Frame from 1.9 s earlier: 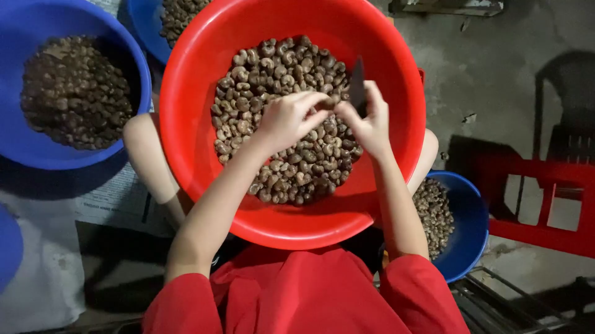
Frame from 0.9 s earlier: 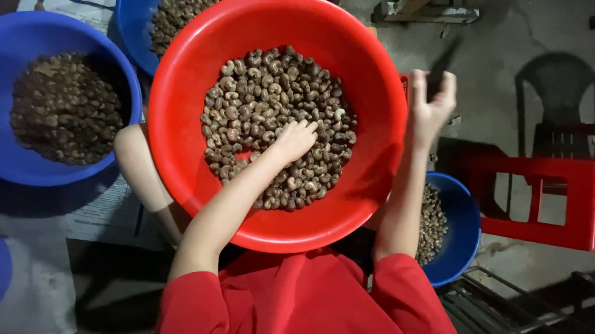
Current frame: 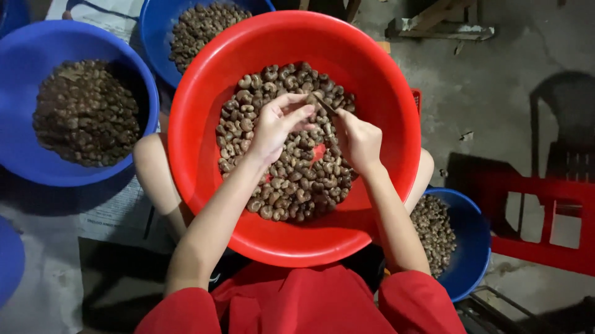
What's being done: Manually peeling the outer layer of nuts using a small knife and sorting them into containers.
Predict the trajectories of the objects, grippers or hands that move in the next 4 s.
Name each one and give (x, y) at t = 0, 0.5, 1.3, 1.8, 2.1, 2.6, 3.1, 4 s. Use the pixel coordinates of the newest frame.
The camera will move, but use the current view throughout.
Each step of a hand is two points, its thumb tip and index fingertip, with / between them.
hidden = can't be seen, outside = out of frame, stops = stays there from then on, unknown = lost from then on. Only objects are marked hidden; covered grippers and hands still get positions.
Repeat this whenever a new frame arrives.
small dark-bladed knife: (329, 109) (334, 108) (348, 102) (335, 112) (338, 105) (343, 105) (329, 119) (337, 114)
brown cashew nut: (313, 98) (316, 101) (327, 114) (313, 104) (314, 103) (330, 128) (320, 112) (320, 113)
left hand: (313, 106)/(311, 97) (318, 108)/(317, 100) (324, 117)/(329, 107) (312, 110)/(309, 99) (310, 111)/(310, 99) (332, 137)/(332, 121) (319, 123)/(315, 109) (316, 121)/(314, 111)
right hand: (338, 118)/(338, 111) (338, 115)/(341, 109) (333, 120)/(340, 111) (341, 118)/(340, 115) (347, 117)/(346, 112) (338, 123)/(339, 117) (336, 126)/(338, 125) (343, 121)/(343, 123)

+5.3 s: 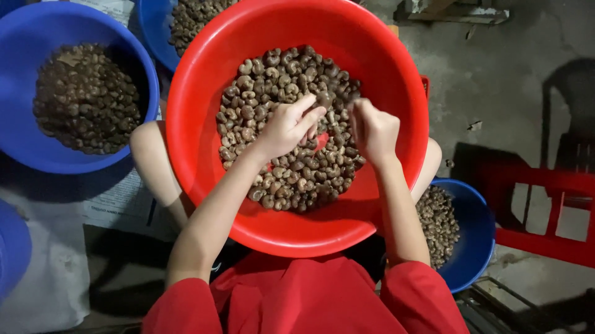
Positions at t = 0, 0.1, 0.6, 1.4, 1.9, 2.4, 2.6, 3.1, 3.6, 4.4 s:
small dark-bladed knife: (352, 96) (352, 96) (390, 88) (468, 87) (416, 62) (344, 85) (342, 84) (339, 85) (352, 77) (344, 84)
brown cashew nut: hidden hidden hidden hidden hidden (322, 100) (321, 98) (306, 84) (320, 93) (315, 88)
left hand: (323, 107)/(318, 120) (320, 104)/(314, 118) (335, 123)/(333, 115) (338, 100)/(340, 75) (317, 152)/(311, 156) (324, 108)/(324, 95) (325, 107)/(326, 94) (308, 91)/(305, 76) (322, 102)/(320, 86) (316, 93)/(317, 92)
right hand: (351, 105)/(350, 108) (355, 104)/(354, 106) (364, 102)/(371, 99) (452, 93)/(452, 97) (406, 75)/(404, 77) (332, 99)/(335, 92) (329, 99)/(333, 92) (348, 98)/(347, 95) (355, 88)/(348, 91) (349, 94)/(347, 93)

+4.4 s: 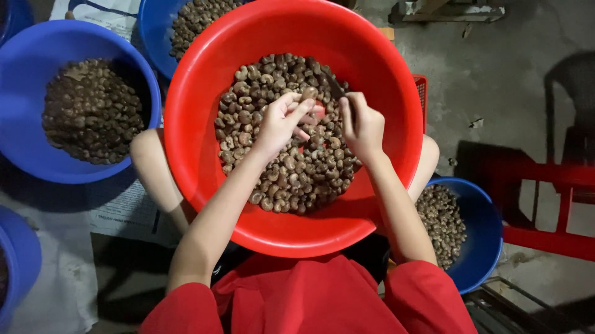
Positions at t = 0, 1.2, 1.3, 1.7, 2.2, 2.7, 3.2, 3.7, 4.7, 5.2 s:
small dark-bladed knife: (337, 90) (344, 99) (342, 101) (335, 97) (338, 94) (342, 91) (342, 101) (339, 91) (445, 109) (463, 115)
brown cashew nut: (310, 95) (318, 109) (317, 110) (314, 96) (317, 98) (314, 101) (326, 117) (312, 101) hidden hidden
left hand: (310, 100)/(312, 99) (321, 117)/(320, 104) (321, 117)/(323, 104) (310, 104)/(317, 110) (314, 103)/(322, 111) (315, 111)/(314, 108) (318, 120)/(326, 131) (315, 110)/(308, 123) (319, 134)/(319, 135) (297, 79)/(303, 69)
right hand: (343, 100)/(342, 98) (328, 112)/(335, 101) (327, 113)/(331, 107) (343, 108)/(338, 102) (345, 106)/(342, 104) (347, 104)/(342, 108) (325, 121)/(329, 106) (345, 107)/(349, 103) (427, 106)/(435, 109) (449, 114)/(451, 114)

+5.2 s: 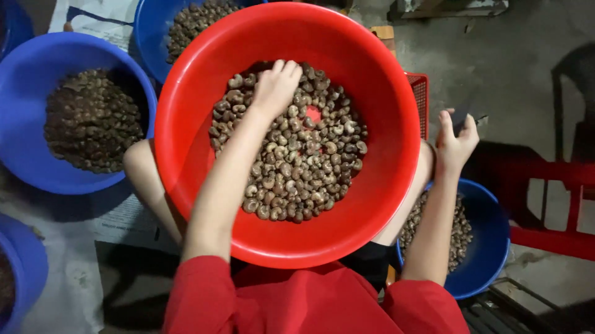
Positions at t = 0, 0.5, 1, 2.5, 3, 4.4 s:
small dark-bladed knife: (460, 115) (360, 73) (312, 98) (322, 107) (320, 101) (333, 102)
brown cashew nut: hidden (306, 88) (292, 105) (306, 111) (300, 105) (302, 112)
left hand: (290, 80)/(296, 70) (308, 101)/(308, 82) (291, 114)/(286, 97) (303, 118)/(305, 102) (298, 111)/(300, 99) (305, 119)/(303, 104)
right hand: (446, 115)/(448, 114) (364, 90)/(357, 87) (320, 113)/(320, 107) (306, 121)/(311, 112) (323, 111)/(318, 105) (322, 112)/(325, 106)

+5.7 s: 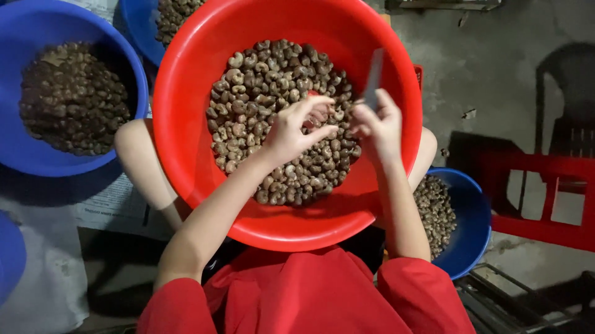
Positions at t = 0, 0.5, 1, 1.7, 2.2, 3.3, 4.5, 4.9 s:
small dark-bladed knife: (373, 82) (473, 109) (349, 64) (336, 83) (337, 90) (351, 81) (345, 84) (330, 95)
brown cashew nut: hidden hidden (321, 91) (311, 81) (310, 76) (331, 96) (327, 98) (310, 91)
left hand: (332, 123)/(332, 100) (297, 111)/(301, 105) (327, 103)/(325, 84) (309, 89)/(311, 80) (307, 82)/(310, 78) (327, 108)/(329, 92) (327, 109)/(328, 96) (310, 98)/(310, 92)
right hand: (357, 105)/(361, 103) (460, 110)/(469, 114) (340, 77)/(346, 74) (339, 94)/(338, 95) (341, 102)/(341, 100) (335, 98)/(338, 99) (333, 103)/(337, 99) (334, 104)/(334, 102)

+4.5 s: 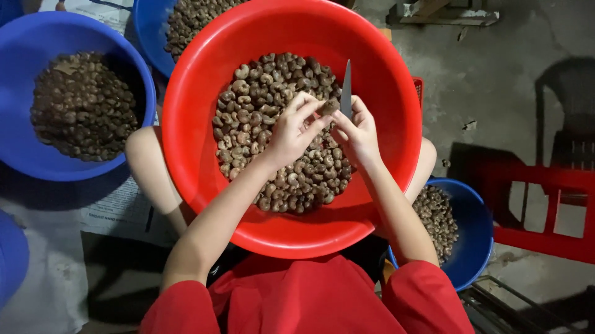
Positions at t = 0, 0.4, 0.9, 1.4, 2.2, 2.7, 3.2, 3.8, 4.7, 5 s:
small dark-bladed knife: (347, 93) (332, 104) (332, 102) (419, 98) (422, 71) (349, 83) (332, 89) (347, 81) (334, 93) (338, 95)
brown cashew nut: (329, 107) (313, 100) (316, 98) hidden hidden hidden hidden hidden hidden hidden
brown cashew nut: hidden hidden hidden hidden hidden (329, 100) (309, 87) (326, 93) (309, 90) (315, 95)
left hand: (330, 117)/(331, 105) (312, 106)/(313, 101) (317, 106)/(317, 108) (309, 118)/(317, 125) (321, 136)/(324, 130) (322, 103)/(325, 91) (306, 94)/(308, 89) (321, 101)/(323, 90) (308, 97)/(306, 86) (314, 101)/(313, 91)
right hand: (335, 111)/(338, 107) (336, 112)/(336, 110) (341, 112)/(341, 112) (396, 101)/(400, 109) (410, 84)/(409, 83) (335, 100)/(337, 97) (339, 102)/(342, 104) (346, 95)/(341, 103) (343, 105)/(345, 105) (346, 106)/(343, 107)

